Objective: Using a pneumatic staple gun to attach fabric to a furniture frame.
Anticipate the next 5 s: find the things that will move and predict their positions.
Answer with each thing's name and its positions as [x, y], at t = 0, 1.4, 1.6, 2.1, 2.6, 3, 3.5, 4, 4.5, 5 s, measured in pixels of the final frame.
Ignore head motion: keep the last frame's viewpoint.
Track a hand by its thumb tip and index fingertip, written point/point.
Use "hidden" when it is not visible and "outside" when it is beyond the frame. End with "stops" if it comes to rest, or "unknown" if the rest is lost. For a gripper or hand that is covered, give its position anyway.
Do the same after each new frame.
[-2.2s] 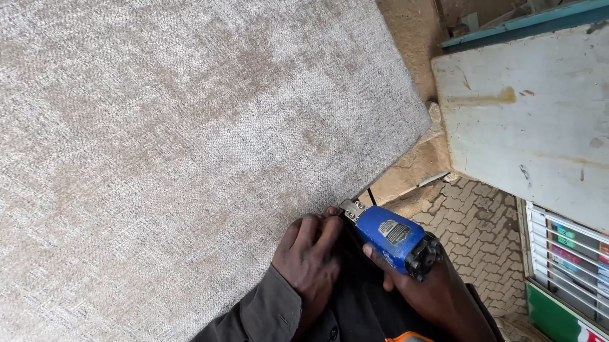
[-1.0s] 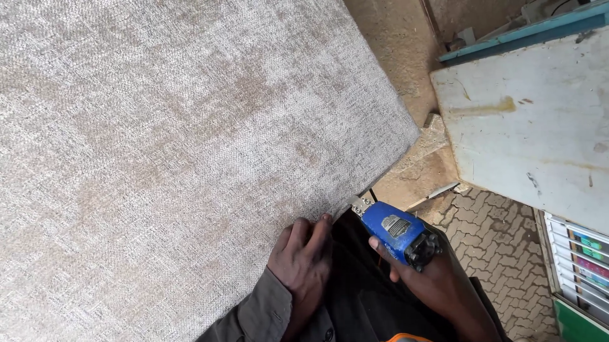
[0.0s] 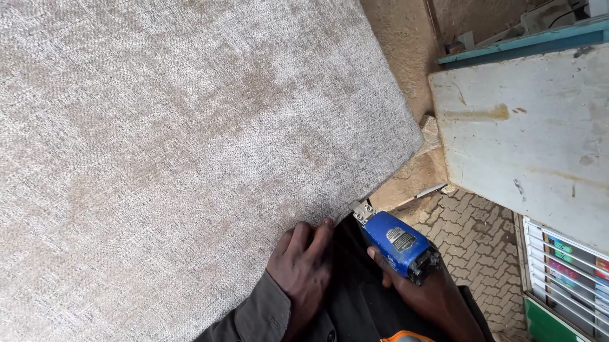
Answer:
blue pneumatic staple gun: [397, 243] [408, 230] [410, 240] [418, 216] [417, 218] [419, 219] [431, 207] [433, 200] [432, 201] [445, 193]
left hand: [327, 256]/[332, 236] [333, 243]/[341, 219] [332, 242]/[340, 217] [340, 236]/[357, 198] [341, 230]/[364, 192] [341, 231]/[367, 191] [344, 226]/[369, 187] [342, 222]/[372, 186] [344, 224]/[372, 186] [351, 220]/[374, 184]
right hand: [370, 252]/[390, 286] [382, 239]/[402, 272] [395, 252]/[407, 247] [396, 225]/[402, 218] [394, 228]/[403, 245] [395, 231]/[403, 252] [407, 219]/[424, 242] [411, 212]/[427, 234] [407, 213]/[427, 245] [423, 205]/[436, 230]

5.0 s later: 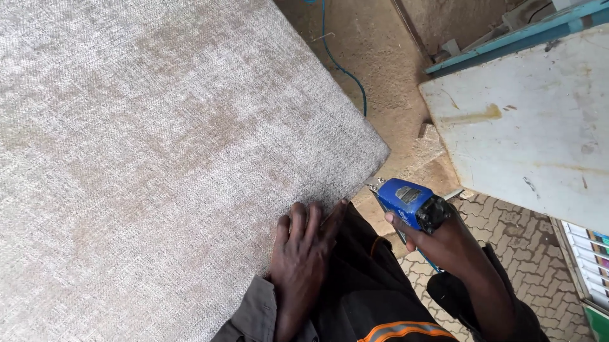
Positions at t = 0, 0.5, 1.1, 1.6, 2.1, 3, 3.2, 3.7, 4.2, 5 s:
blue pneumatic staple gun: [409, 202] [414, 193] [407, 197] [409, 202] [409, 205] [408, 205] [410, 204] [409, 200] [451, 209] [480, 189]
left hand: [325, 237]/[340, 201] [338, 219]/[357, 183] [334, 221]/[357, 182] [342, 221]/[356, 182] [352, 214]/[354, 181] [351, 216]/[354, 185] [347, 217]/[354, 185] [336, 219]/[356, 184] [362, 221]/[368, 181] [304, 274]/[305, 239]
right hand: [389, 216]/[407, 239] [395, 210]/[418, 232] [388, 214]/[409, 233] [388, 217]/[410, 239] [386, 221]/[394, 222] [385, 219]/[407, 240] [387, 217]/[409, 239] [387, 213]/[401, 233] [429, 215]/[435, 237] [458, 200]/[470, 224]

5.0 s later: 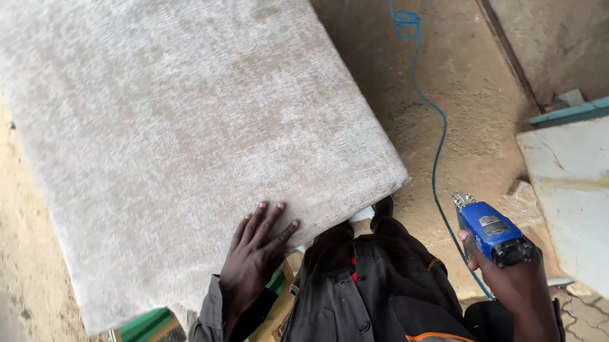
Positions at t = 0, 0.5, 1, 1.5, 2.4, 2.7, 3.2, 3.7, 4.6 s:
blue pneumatic staple gun: [491, 232] [391, 242] [347, 296] [340, 288] [336, 293] [335, 295] [326, 287] [311, 273] [326, 264]
rolled strip of beige fabric: hidden [228, 298] [228, 299] [197, 300] [210, 310] [213, 307] [204, 314] [216, 311] hidden
left hand: [290, 250]/[297, 220] [222, 266]/[239, 249] [247, 245]/[246, 248] [211, 259]/[206, 252] [243, 242]/[245, 243] [248, 242]/[249, 245] [251, 252]/[246, 256] [252, 258]/[251, 260] [249, 267]/[262, 243]
right hand: [462, 236]/[472, 266] [372, 251]/[386, 246] [323, 294]/[335, 304] [316, 284]/[329, 289] [314, 289]/[328, 286] [312, 293]/[326, 290] [304, 287]/[317, 282] [289, 277]/[305, 268] [302, 267]/[310, 284]

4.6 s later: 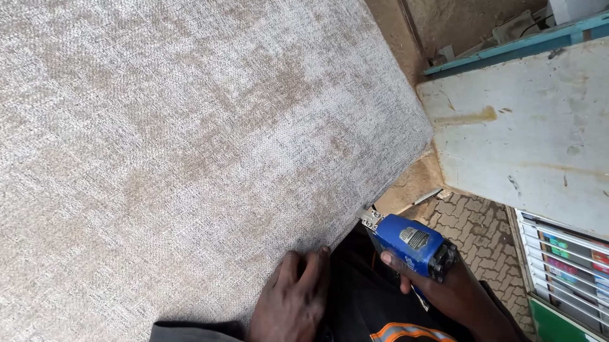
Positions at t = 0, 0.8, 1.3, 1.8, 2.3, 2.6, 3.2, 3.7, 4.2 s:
blue pneumatic staple gun: [412, 245] [409, 245] [408, 261] [399, 259] [397, 252] [397, 254] [403, 247] stops
left hand: [316, 282]/[325, 247] [316, 281]/[325, 247] [315, 282]/[324, 249] [315, 284]/[324, 258] [320, 289]/[323, 265] [323, 283]/[323, 267] [316, 284]/[325, 254] [316, 283]/[323, 255] [317, 287]/[325, 258]
right hand: [384, 258]/[395, 272] [383, 258]/[396, 283] [383, 275]/[390, 272] [372, 271]/[396, 297] [373, 267]/[399, 300] [371, 268]/[396, 300] [378, 260]/[389, 278] [377, 264]/[391, 286] [380, 263]/[399, 291]

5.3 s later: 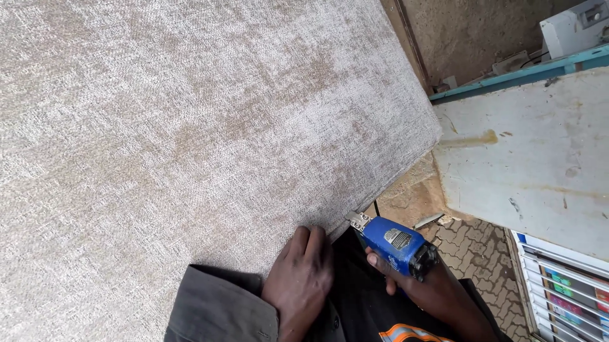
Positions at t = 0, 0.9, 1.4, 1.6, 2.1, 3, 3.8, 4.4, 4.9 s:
blue pneumatic staple gun: [395, 245] [401, 244] [405, 235] [405, 234] [404, 228] [393, 255] [420, 217] [163, 131] [164, 131]
rolled strip of beige fabric: hidden hidden hidden hidden hidden hidden [291, 316] [306, 307] [302, 307]
left hand: [321, 255]/[321, 255] [320, 256]/[322, 252] [319, 255]/[323, 255] [319, 254]/[323, 252] [316, 256]/[323, 245] [315, 259]/[317, 248] [283, 248]/[283, 239] [301, 265]/[292, 237] [303, 272]/[290, 244]
right hand: [371, 257]/[366, 257] [380, 257]/[374, 257] [380, 244]/[375, 250] [377, 243]/[384, 260] [379, 247]/[397, 270] [368, 269]/[369, 277] [397, 227]/[419, 207] [151, 142]/[130, 140] [230, 171]/[190, 126]

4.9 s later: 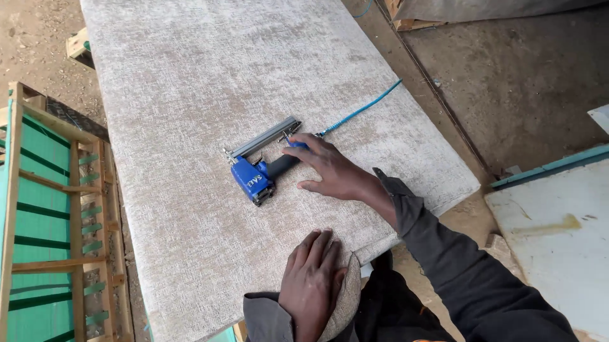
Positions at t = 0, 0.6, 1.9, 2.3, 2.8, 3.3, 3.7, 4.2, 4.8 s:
blue pneumatic staple gun: [265, 163] [265, 163] [265, 163] [265, 163] [265, 163] [265, 163] [264, 163] [339, 178] [427, 261]
rolled strip of beige fabric: [344, 299] [336, 316] [335, 314] [336, 315] [338, 316] hidden hidden hidden hidden
left hand: [347, 268]/[338, 243] [356, 242]/[352, 246] [358, 237]/[356, 251] [347, 257]/[346, 257] [349, 261]/[350, 266] [356, 272]/[351, 268] [353, 268]/[353, 259] [355, 290]/[352, 263] [357, 288]/[354, 260]
right hand: [301, 187]/[284, 152] [366, 240]/[361, 232] [371, 235]/[364, 237] [374, 242]/[363, 244] [388, 258]/[370, 252] [393, 177]/[381, 170] [297, 176]/[276, 150] [360, 194]/[328, 140] [415, 276]/[416, 287]

